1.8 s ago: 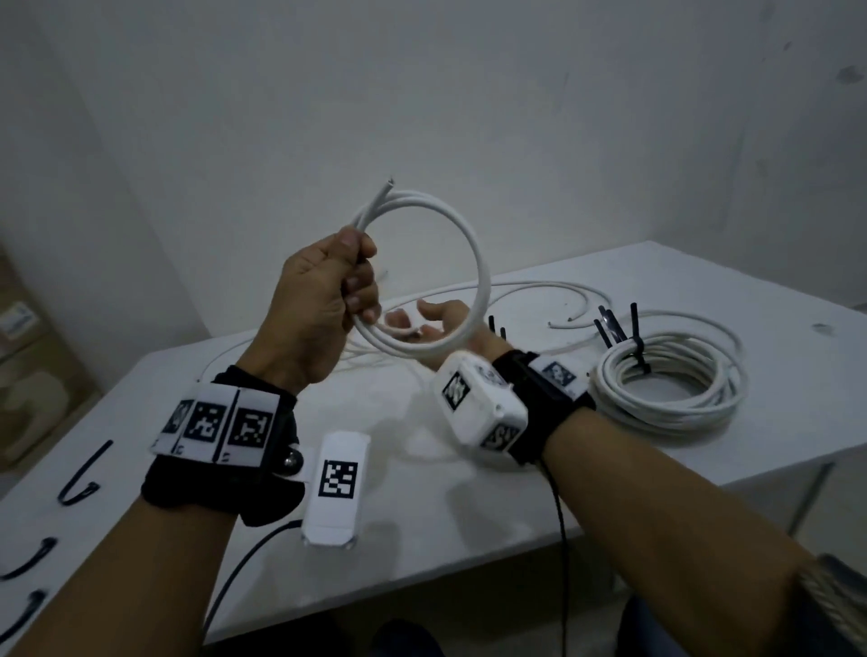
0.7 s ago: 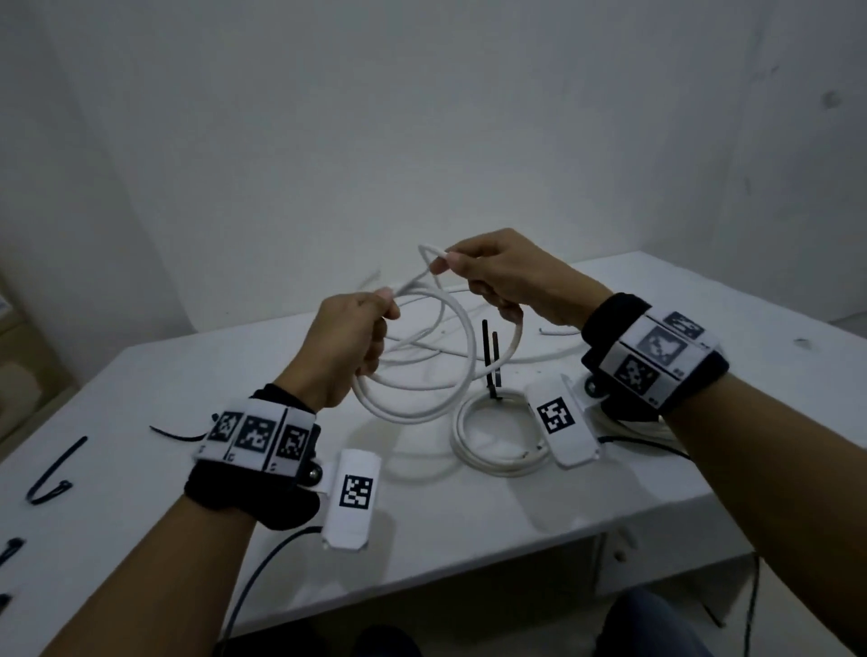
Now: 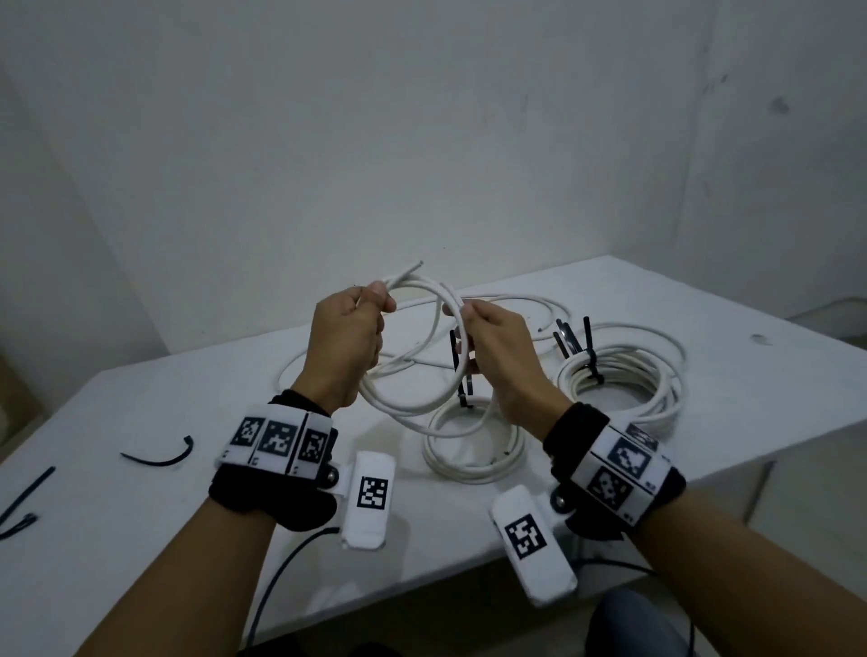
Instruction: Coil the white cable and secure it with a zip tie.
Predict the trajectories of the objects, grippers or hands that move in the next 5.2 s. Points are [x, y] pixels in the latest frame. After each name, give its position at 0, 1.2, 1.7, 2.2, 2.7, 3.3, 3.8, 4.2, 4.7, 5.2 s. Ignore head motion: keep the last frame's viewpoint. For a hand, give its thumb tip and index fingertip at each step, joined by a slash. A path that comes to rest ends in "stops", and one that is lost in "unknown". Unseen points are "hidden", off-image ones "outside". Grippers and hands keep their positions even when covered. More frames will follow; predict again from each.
white cable: [415, 348] [437, 383] [439, 394] [458, 364] [423, 288] [335, 251] [376, 311] [395, 345] [414, 365] [400, 365]
left hand: [376, 282]/[388, 309] [418, 311]/[423, 343] [431, 321]/[436, 340] [435, 305]/[424, 293] [399, 223]/[400, 259] [270, 195]/[283, 230] [331, 245]/[332, 276] [377, 272]/[376, 311] [400, 297]/[387, 311] [387, 287]/[389, 295]
right hand: [464, 308]/[450, 332] [463, 306]/[446, 311] [461, 289]/[441, 323] [430, 270]/[445, 314] [402, 183]/[412, 215] [440, 306]/[435, 297] [422, 240]/[407, 256] [415, 248]/[401, 281] [408, 304]/[422, 318] [418, 331]/[420, 313]

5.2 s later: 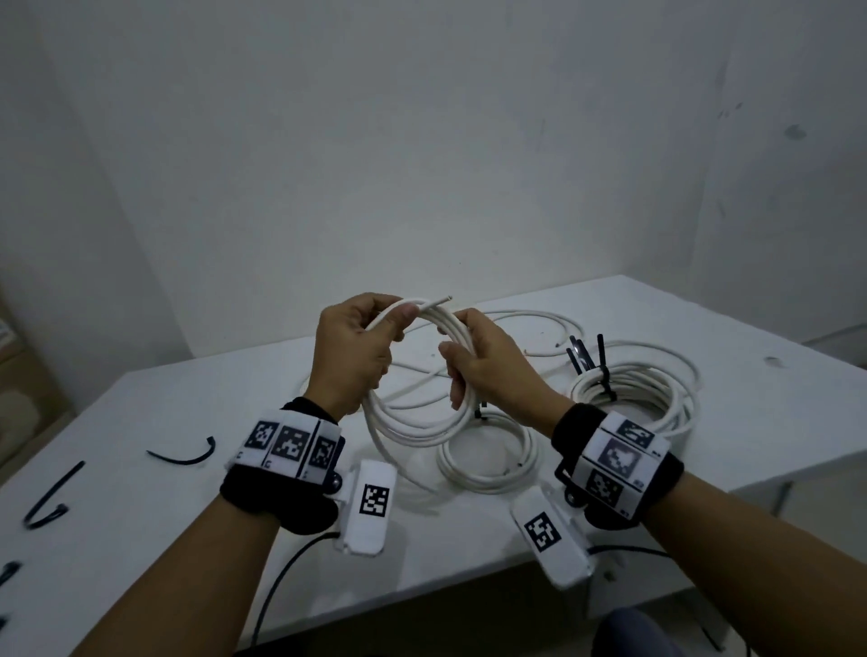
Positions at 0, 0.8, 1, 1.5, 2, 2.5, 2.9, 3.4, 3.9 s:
white cable: [420, 374] [419, 386] [426, 404] [444, 392] [434, 389] [430, 394] [410, 405] [357, 450] [243, 470]
left hand: [411, 300]/[412, 307] [422, 330]/[414, 343] [437, 345]/[430, 352] [386, 396]/[411, 404] [381, 378]/[421, 405] [398, 369]/[397, 400] [389, 361]/[373, 386] [339, 382]/[362, 408] [223, 392]/[238, 422]
right hand: [439, 342]/[440, 325] [428, 351]/[446, 348] [425, 378]/[427, 373] [445, 358]/[456, 343] [454, 341]/[455, 338] [454, 347]/[456, 345] [410, 366]/[433, 368] [378, 415]/[386, 412] [281, 374]/[283, 410]

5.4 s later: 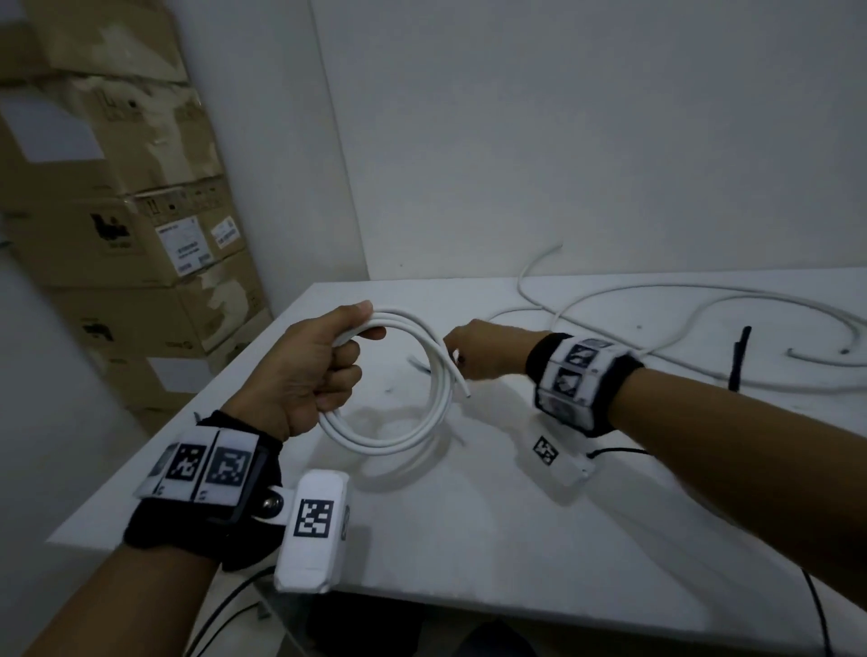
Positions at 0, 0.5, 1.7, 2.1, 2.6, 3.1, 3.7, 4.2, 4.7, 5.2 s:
white cable: [386, 382] [533, 378] [629, 406] [626, 403] [619, 401] [643, 436] [658, 445] [690, 451] [703, 455] [706, 440]
black zip tie: [431, 368] [565, 431] [704, 338] [705, 342] [689, 357] [677, 388] [692, 332] [725, 324] [750, 327] [736, 301]
left hand: [367, 301]/[382, 335] [519, 294]/[529, 328] [640, 323]/[653, 313] [641, 328]/[652, 314] [646, 336]/[667, 333] [669, 345]/[686, 348] [658, 359]/[663, 342] [690, 362]/[706, 340] [708, 350]/[723, 373] [704, 326]/[711, 359]
right hand: [453, 368]/[461, 370] [609, 457]/[610, 448] [711, 330]/[730, 304] [712, 333]/[739, 311] [692, 344]/[693, 327] [662, 350]/[660, 346] [684, 283]/[708, 294] [694, 264]/[720, 283] [714, 255]/[755, 273] [692, 287]/[730, 305]

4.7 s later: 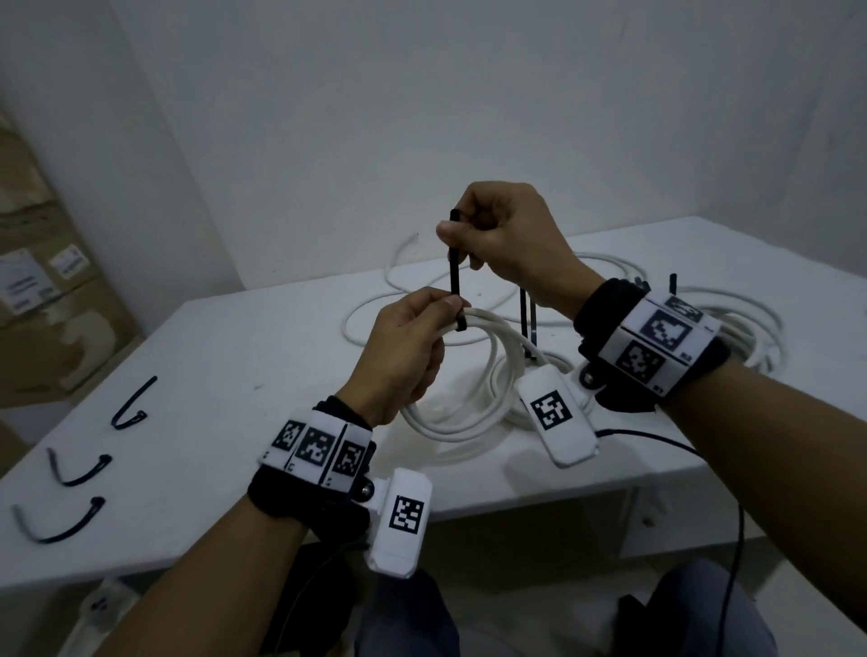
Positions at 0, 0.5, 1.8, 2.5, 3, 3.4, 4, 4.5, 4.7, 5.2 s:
white cable: [461, 374] [457, 362] [451, 347] [477, 350] [476, 353] [482, 355] [546, 344] [538, 371] stops
black zip tie: [457, 274] [447, 258] [403, 249] [422, 259] [418, 270] [428, 269] [497, 267] [504, 309] [510, 317] [509, 317]
left hand: [451, 297]/[466, 312] [446, 279]/[450, 302] [413, 274]/[415, 291] [431, 280]/[422, 309] [432, 287]/[433, 305] [439, 285]/[443, 309] [511, 344]/[511, 313] [492, 360]/[496, 366] [496, 360]/[500, 361] [480, 308]/[466, 306]
right hand: [438, 226]/[460, 236] [437, 252]/[457, 261] [490, 315]/[482, 327] [522, 305]/[513, 326] [525, 321]/[512, 329] [521, 339]/[520, 338] [592, 327]/[590, 322] [581, 354]/[593, 358] [579, 362]/[589, 366] [571, 299]/[574, 306]

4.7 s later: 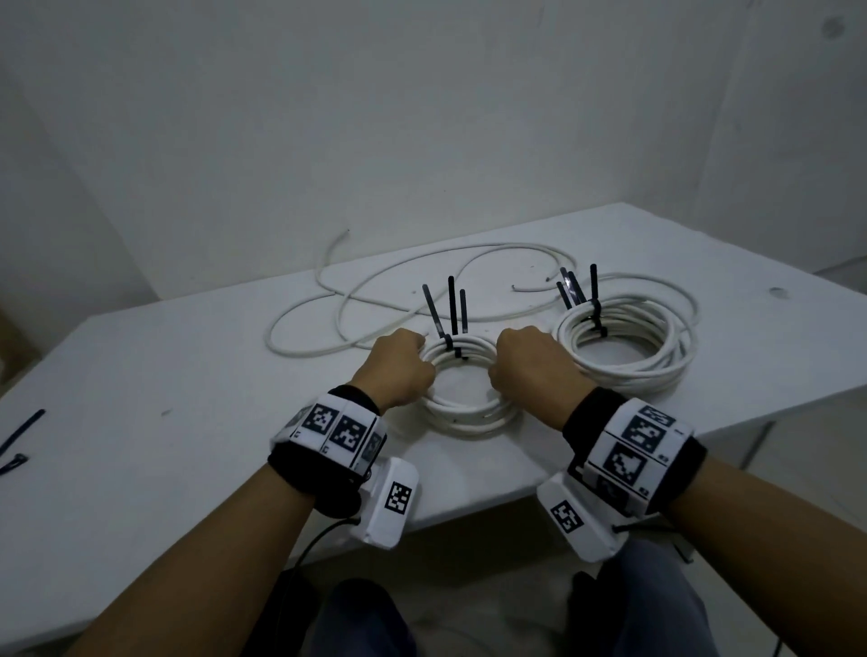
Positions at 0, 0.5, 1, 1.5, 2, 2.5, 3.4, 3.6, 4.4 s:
white cable: [393, 313] [393, 313] [384, 301] [383, 188] [387, 105] [365, 117] [304, 289] [281, 258] [287, 234]
left hand: [422, 365]/[427, 366] [403, 310]/[390, 308] [377, 324]/[375, 316] [352, 195]/[354, 209] [298, 161]/[313, 157] [297, 159]/[309, 189] [312, 199]/[311, 232] [245, 221]/[242, 242] [279, 220]/[290, 235]
right hand: [505, 360]/[513, 366] [492, 297]/[496, 303] [447, 281]/[427, 282] [450, 242]/[466, 245] [498, 56]/[510, 91] [477, 147]/[504, 178] [335, 225]/[360, 233] [377, 181]/[395, 200] [376, 179]/[384, 200]

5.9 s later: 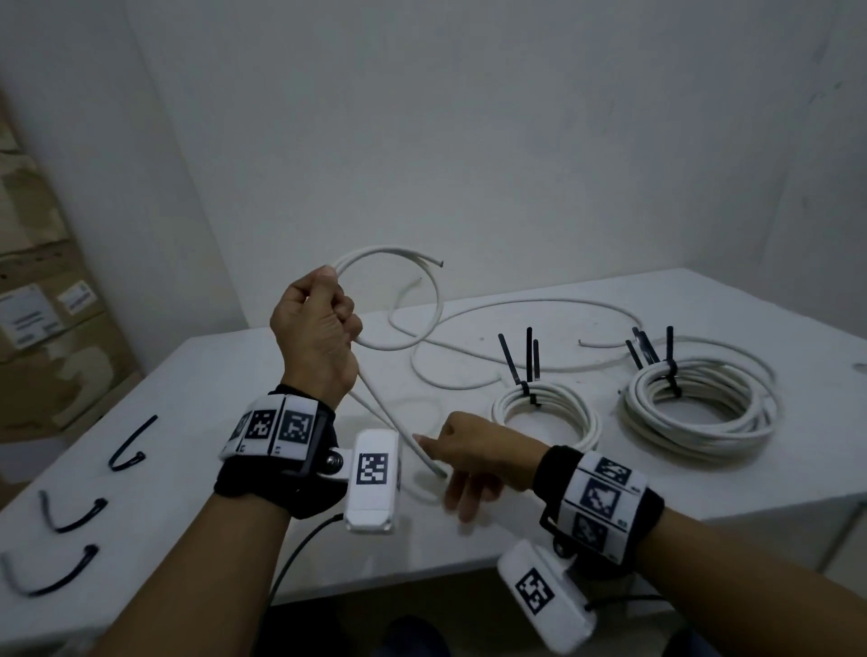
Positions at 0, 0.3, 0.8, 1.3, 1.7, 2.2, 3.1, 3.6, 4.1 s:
white cable: [390, 314] [386, 333] [417, 340] [437, 362] [445, 358] [438, 366] [384, 339] [374, 362] [304, 407]
left hand: [335, 277]/[331, 277] [327, 294]/[322, 293] [363, 316]/[360, 315] [392, 310]/[397, 313] [396, 308]/[393, 311] [400, 306]/[405, 313] [327, 309]/[326, 309] [320, 314]/[323, 319] [256, 349]/[257, 356]
right hand: [415, 438]/[443, 468] [439, 390]/[445, 376] [480, 314]/[472, 299] [471, 329]/[464, 316] [479, 324]/[473, 311] [454, 324]/[453, 339] [438, 347]/[403, 382] [400, 366]/[404, 376] [328, 373]/[329, 390]

